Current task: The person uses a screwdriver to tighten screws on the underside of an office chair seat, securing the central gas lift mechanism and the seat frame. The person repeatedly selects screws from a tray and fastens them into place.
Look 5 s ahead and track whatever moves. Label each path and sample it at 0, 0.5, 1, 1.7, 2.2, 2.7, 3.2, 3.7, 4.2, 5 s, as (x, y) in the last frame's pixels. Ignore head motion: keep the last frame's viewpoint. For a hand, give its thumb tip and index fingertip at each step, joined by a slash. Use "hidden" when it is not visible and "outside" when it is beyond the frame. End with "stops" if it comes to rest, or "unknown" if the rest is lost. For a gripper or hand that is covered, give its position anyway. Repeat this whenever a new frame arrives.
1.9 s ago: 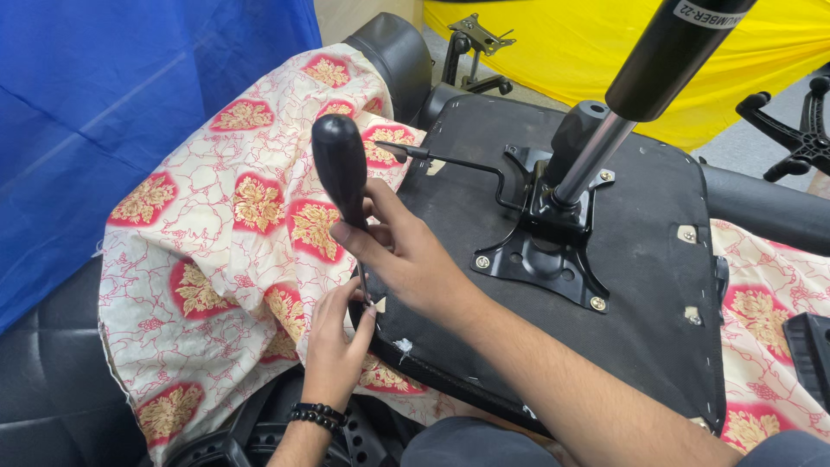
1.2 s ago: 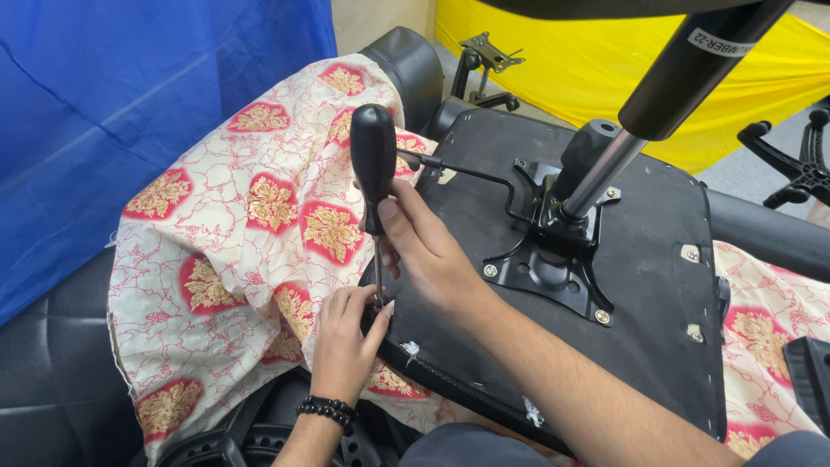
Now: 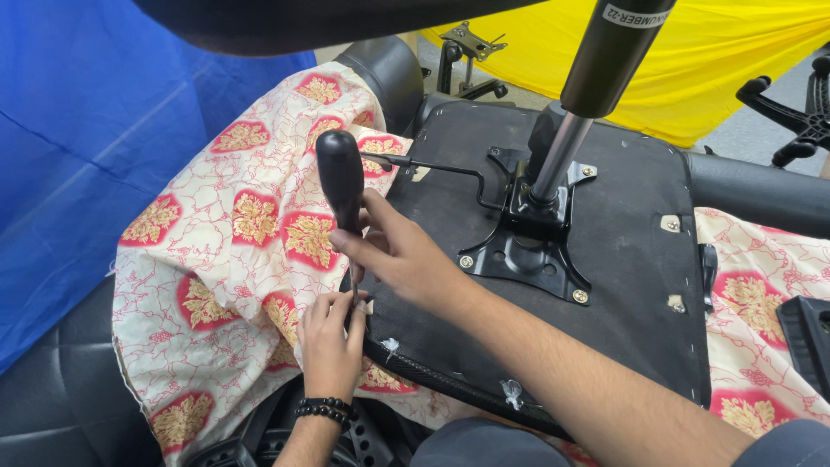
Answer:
large black-handled screwdriver: (346, 218) (342, 212) (340, 213) (332, 215) (333, 213) (331, 229) stops
left hand: (362, 308)/(362, 296) (370, 307)/(350, 299) (372, 307)/(355, 297) (371, 307)/(351, 298) (365, 310)/(355, 285) (373, 320)/(352, 291) (370, 315)/(338, 273) (369, 311)/(344, 278) stops
right hand: (336, 241)/(333, 211) (341, 244)/(339, 212) (344, 239)/(334, 213) (326, 238)/(324, 207) (329, 235)/(325, 204) (327, 254)/(324, 219) (334, 254)/(331, 214) (332, 257)/(330, 216) stops

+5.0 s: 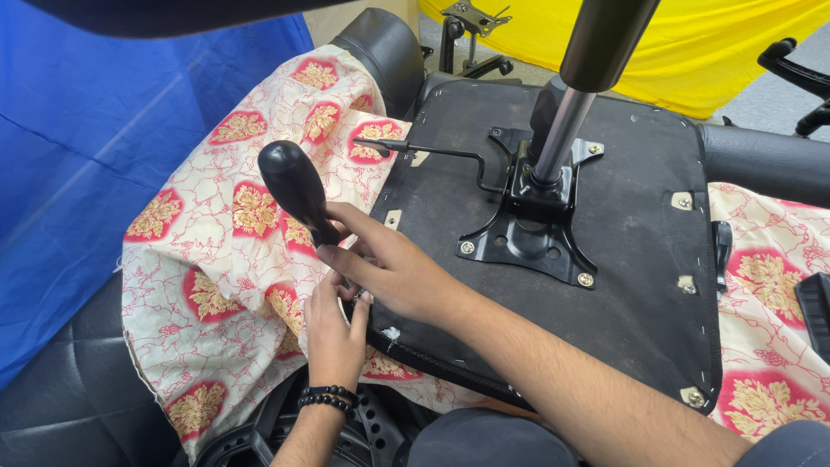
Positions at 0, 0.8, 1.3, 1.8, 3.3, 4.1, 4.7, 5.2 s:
large black-handled screwdriver: (318, 226) (321, 228) (335, 230) (345, 235) (349, 205) (340, 207) (343, 210) (346, 214)
left hand: (366, 299)/(340, 275) (370, 302)/(358, 284) (365, 308)/(342, 270) (360, 304)/(350, 294) stops
right hand: (321, 256)/(309, 211) (321, 255)/(312, 220) (332, 257)/(321, 225) (338, 260)/(330, 231) (338, 224)/(337, 202) (340, 233)/(330, 198) (346, 236)/(332, 205) (331, 248)/(343, 175)

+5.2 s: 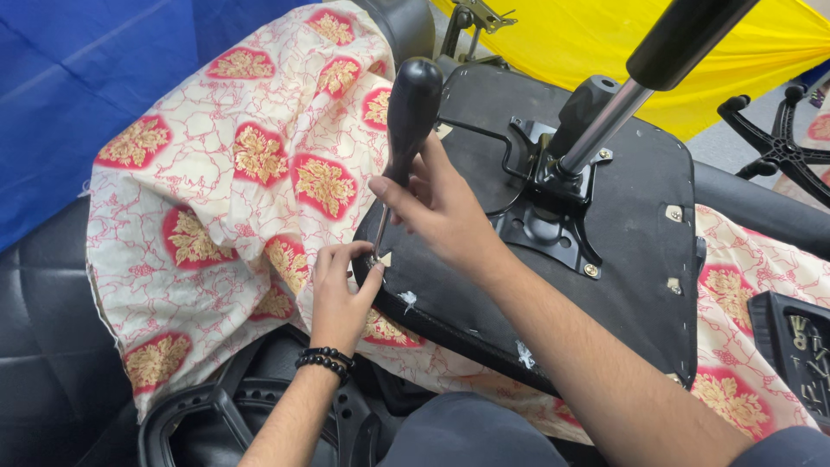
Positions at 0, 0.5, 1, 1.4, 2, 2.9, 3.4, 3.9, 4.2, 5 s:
large black-handled screwdriver: (399, 162) (393, 152) (380, 146) (383, 152) (381, 147) (379, 169) (385, 181) (697, 243) (779, 323) (780, 367)
left hand: (379, 270)/(368, 250) (378, 263)/(371, 251) (380, 257)/(377, 242) (378, 253)/(375, 235) (380, 255)/(371, 239) (379, 257)/(370, 247) (382, 254)/(374, 242) (532, 289)/(537, 262) (655, 345)/(664, 329) (789, 397)/(792, 385)
right hand: (380, 192)/(401, 122) (394, 178)/(379, 153) (374, 174)/(368, 145) (389, 175)/(372, 154) (379, 178)/(383, 150) (375, 190)/(376, 164) (366, 198)/(384, 172) (647, 237)/(654, 217) (735, 306)/(746, 312) (753, 348)/(758, 355)

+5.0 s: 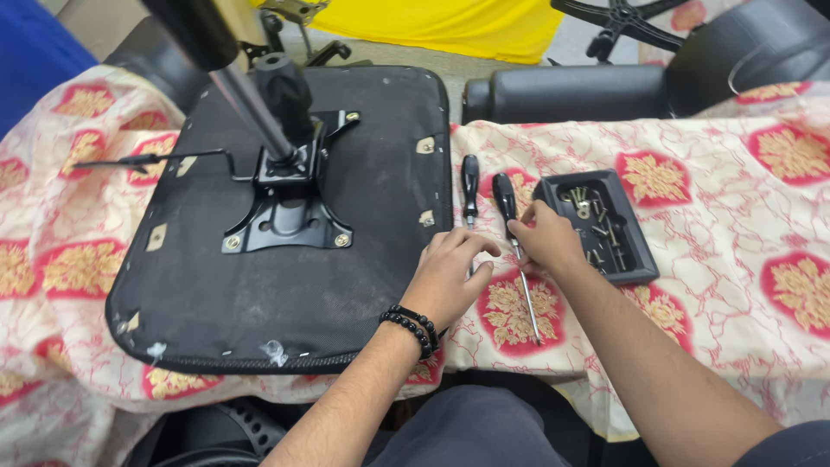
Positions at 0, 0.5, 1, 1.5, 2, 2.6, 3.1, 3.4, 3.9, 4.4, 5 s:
large black-handled screwdriver: (514, 236) (527, 215) stops
brass-coloured screw: hidden hidden hidden hidden hidden hidden (551, 203) (395, 208) (282, 223) (271, 224) (295, 201)
left hand: (490, 268)/(495, 254) (524, 272)/(527, 264) (518, 271)/(518, 247) (497, 266)/(496, 240) (498, 270)/(498, 245) (468, 278)/(467, 248) (426, 263)/(426, 240) (346, 212)/(349, 207) (122, 240)/(92, 236) (126, 266)/(105, 264) (106, 213)/(97, 207)
right hand: (512, 226)/(525, 228) (578, 234)/(579, 230) (581, 230)/(593, 225) (563, 226)/(580, 219) (566, 233)/(573, 221) (560, 232)/(569, 217) (556, 204)/(563, 196) (400, 214)/(402, 205) (286, 219)/(284, 214) (272, 226)/(273, 215) (294, 194)/(296, 193)

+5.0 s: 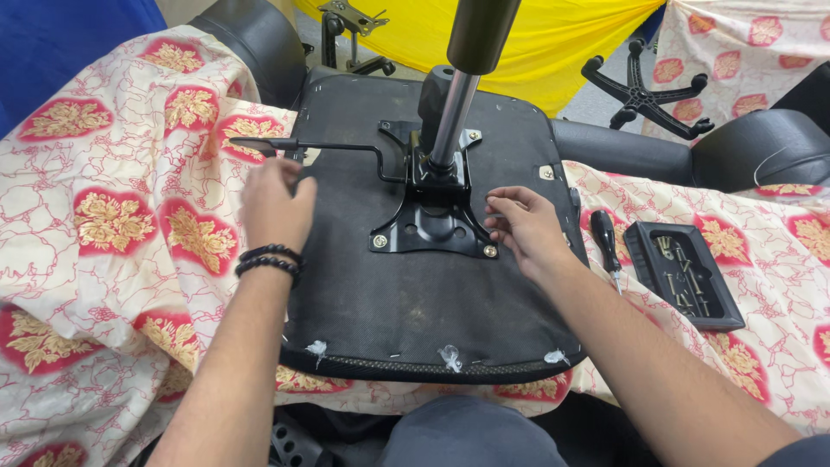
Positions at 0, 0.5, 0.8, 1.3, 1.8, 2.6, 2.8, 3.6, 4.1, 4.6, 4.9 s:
brass-coloured screw: (489, 205) (475, 154) (467, 125) hidden hidden hidden hidden hidden hidden (376, 118) (385, 122)
small metal washer: hidden hidden hidden (437, 122) (413, 120) (384, 125) (385, 124) hidden hidden (390, 125) (390, 125)
left hand: (307, 180)/(293, 173) (426, 104)/(420, 101) (429, 115)/(421, 117) (432, 126)/(424, 116) (414, 121)/(408, 117) (379, 125)/(374, 122) (379, 123)/(373, 122) (445, 127)/(443, 114) (441, 133)/(442, 127) (375, 108)/(373, 107) (381, 114)/(382, 113)
right hand: (494, 198)/(490, 197) (474, 93)/(474, 101) (476, 120)/(470, 124) (440, 122)/(437, 122) (440, 124)/(442, 132) (472, 132)/(462, 139) (473, 128)/(462, 137) (454, 129)/(454, 127) (449, 124)/(446, 131) (477, 142)/(469, 149) (488, 154)/(479, 161)

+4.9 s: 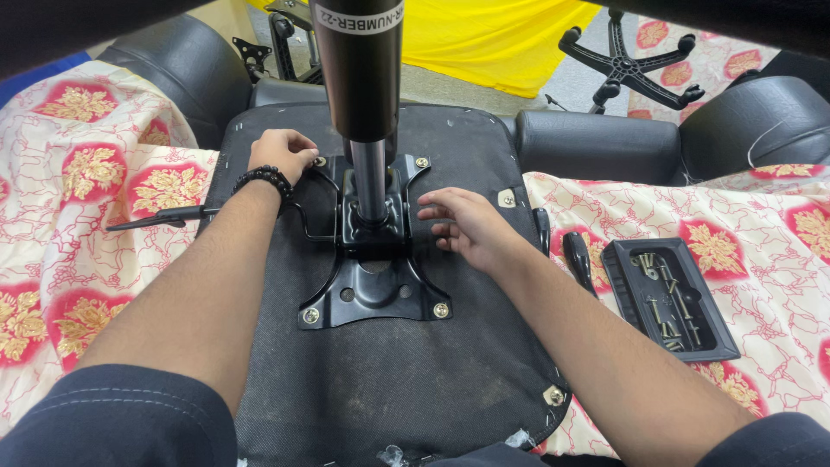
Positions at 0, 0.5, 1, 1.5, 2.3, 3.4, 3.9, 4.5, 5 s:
left hand: (311, 153)/(312, 150) (319, 160)/(321, 151) (320, 164)/(328, 154) (318, 157)/(321, 148) (322, 158)/(327, 150) (320, 158)/(317, 155) stops
right hand: (431, 195)/(423, 202) (442, 197)/(436, 204) (449, 202)/(441, 208) (456, 209)/(448, 213) (459, 213)/(448, 213) (462, 212)/(451, 213) (463, 211)/(452, 213) (467, 215)/(457, 217) (365, 180)/(367, 156)

